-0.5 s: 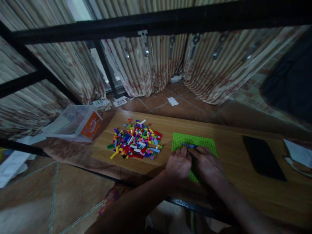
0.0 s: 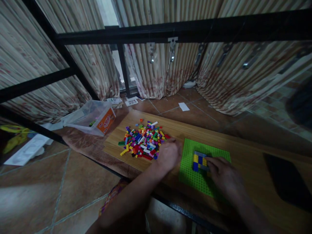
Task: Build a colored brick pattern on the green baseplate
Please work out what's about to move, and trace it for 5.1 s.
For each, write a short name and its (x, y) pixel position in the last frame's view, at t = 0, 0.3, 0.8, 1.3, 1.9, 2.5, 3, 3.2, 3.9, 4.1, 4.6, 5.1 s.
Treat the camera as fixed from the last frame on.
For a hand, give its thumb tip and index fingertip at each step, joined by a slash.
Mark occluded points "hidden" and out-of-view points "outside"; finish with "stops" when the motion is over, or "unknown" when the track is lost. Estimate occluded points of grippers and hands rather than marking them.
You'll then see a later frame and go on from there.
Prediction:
small green brick: hidden hidden hidden hidden (218, 160) (210, 161) (209, 161) (209, 161) (212, 161) (212, 161) (210, 163) hidden
left hand: (177, 149)/(179, 150) (152, 138)/(155, 136) (154, 138)/(155, 138) (191, 150)/(190, 149) (203, 158)/(203, 157) (200, 159)/(202, 161) (200, 159)/(202, 161) (200, 160)/(202, 160) stops
right hand: (210, 163)/(204, 160) (210, 162)/(205, 160) (236, 156)/(230, 154) (220, 161)/(214, 157) (218, 165)/(215, 159) (210, 166)/(208, 159) (210, 165)/(208, 158) (210, 164)/(208, 157) (213, 164)/(210, 158) (215, 165)/(210, 159) (212, 165)/(209, 161) (216, 164)/(213, 161)

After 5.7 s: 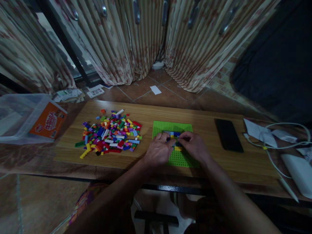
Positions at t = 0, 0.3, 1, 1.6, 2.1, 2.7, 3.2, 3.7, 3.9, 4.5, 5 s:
small red brick: hidden hidden hidden hidden hidden (111, 152) (126, 143) (145, 133) (153, 129) (168, 135) (184, 130)
left hand: (173, 148)/(175, 141) (172, 148)/(174, 143) (174, 149)/(174, 146) (167, 132)/(166, 134) (161, 133)/(163, 135) (148, 125)/(152, 128) (149, 126)/(152, 129) (129, 115)/(135, 119) (142, 123)/(146, 123) (171, 137)/(168, 137) (164, 135)/(162, 133)
right hand: (179, 139)/(179, 139) (178, 139)/(178, 139) (178, 139)/(177, 139) (172, 136)/(174, 136) (122, 160)/(120, 160) (112, 153)/(111, 151) (113, 153)/(111, 151) unknown

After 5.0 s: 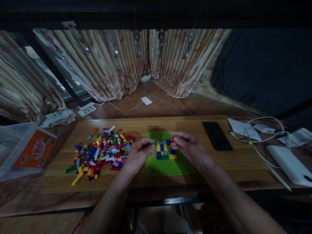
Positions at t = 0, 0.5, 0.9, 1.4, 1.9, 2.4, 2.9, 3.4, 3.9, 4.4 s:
small red brick: (173, 139) (169, 141) (168, 143) (168, 143) (168, 143) stops
left hand: (156, 147)/(154, 145) (132, 147)/(134, 148) (132, 148)/(134, 148) (132, 147)/(135, 148) (132, 148)/(135, 147) (133, 148)/(136, 147) (154, 147)/(155, 141) (168, 159)/(166, 145) (170, 162)/(166, 146) (170, 161)/(166, 146)
right hand: (174, 139)/(172, 136) (171, 143)/(170, 141) (169, 145)/(167, 143) (170, 144)/(168, 144) (169, 143)/(168, 145) (169, 143)/(168, 145) (169, 144)/(167, 144) (169, 144)/(168, 144) (169, 146)/(169, 146) (170, 147)/(169, 146)

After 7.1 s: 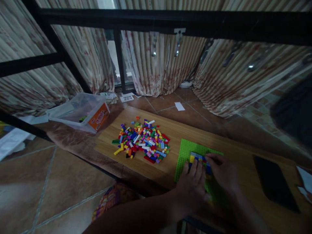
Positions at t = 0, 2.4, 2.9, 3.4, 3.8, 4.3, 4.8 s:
left hand: (213, 196)/(205, 170) (196, 182)/(200, 173) (206, 200)/(207, 175) (207, 199)/(206, 174) (200, 218)/(201, 189) (179, 192)/(181, 172) (167, 189)/(172, 170)

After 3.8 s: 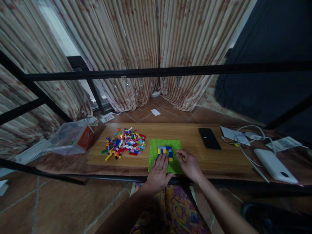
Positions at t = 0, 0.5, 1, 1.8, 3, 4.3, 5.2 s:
left hand: (172, 175)/(169, 158) (157, 166)/(154, 153) (149, 167)/(149, 154) (117, 159)/(117, 154) (130, 149)/(129, 147) (161, 143)/(163, 143) (162, 144)/(161, 144)
right hand: (178, 154)/(174, 153) (156, 140)/(159, 134) (153, 141)/(159, 134) (155, 149)/(160, 141) (176, 141)/(173, 140) (180, 152)/(181, 152) (183, 154)/(182, 151)

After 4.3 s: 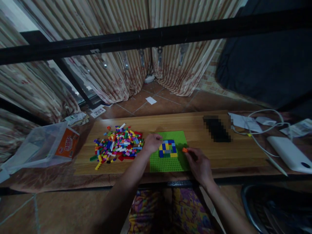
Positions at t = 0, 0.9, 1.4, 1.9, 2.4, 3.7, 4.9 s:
small orange brick: (185, 150) (187, 149) (186, 149) (186, 147) (182, 146) hidden (160, 143)
left hand: (161, 141)/(163, 140) (162, 142)/(161, 142) (162, 142)/(162, 142) (156, 148)/(156, 141) (167, 158)/(163, 145) (180, 144)/(174, 134) (157, 150)/(154, 138)
right hand: (186, 152)/(185, 150) (189, 153)/(187, 149) (189, 152)/(187, 150) (188, 149)/(186, 146) (184, 148)/(182, 146) (181, 150)/(179, 144) (162, 145)/(161, 142)

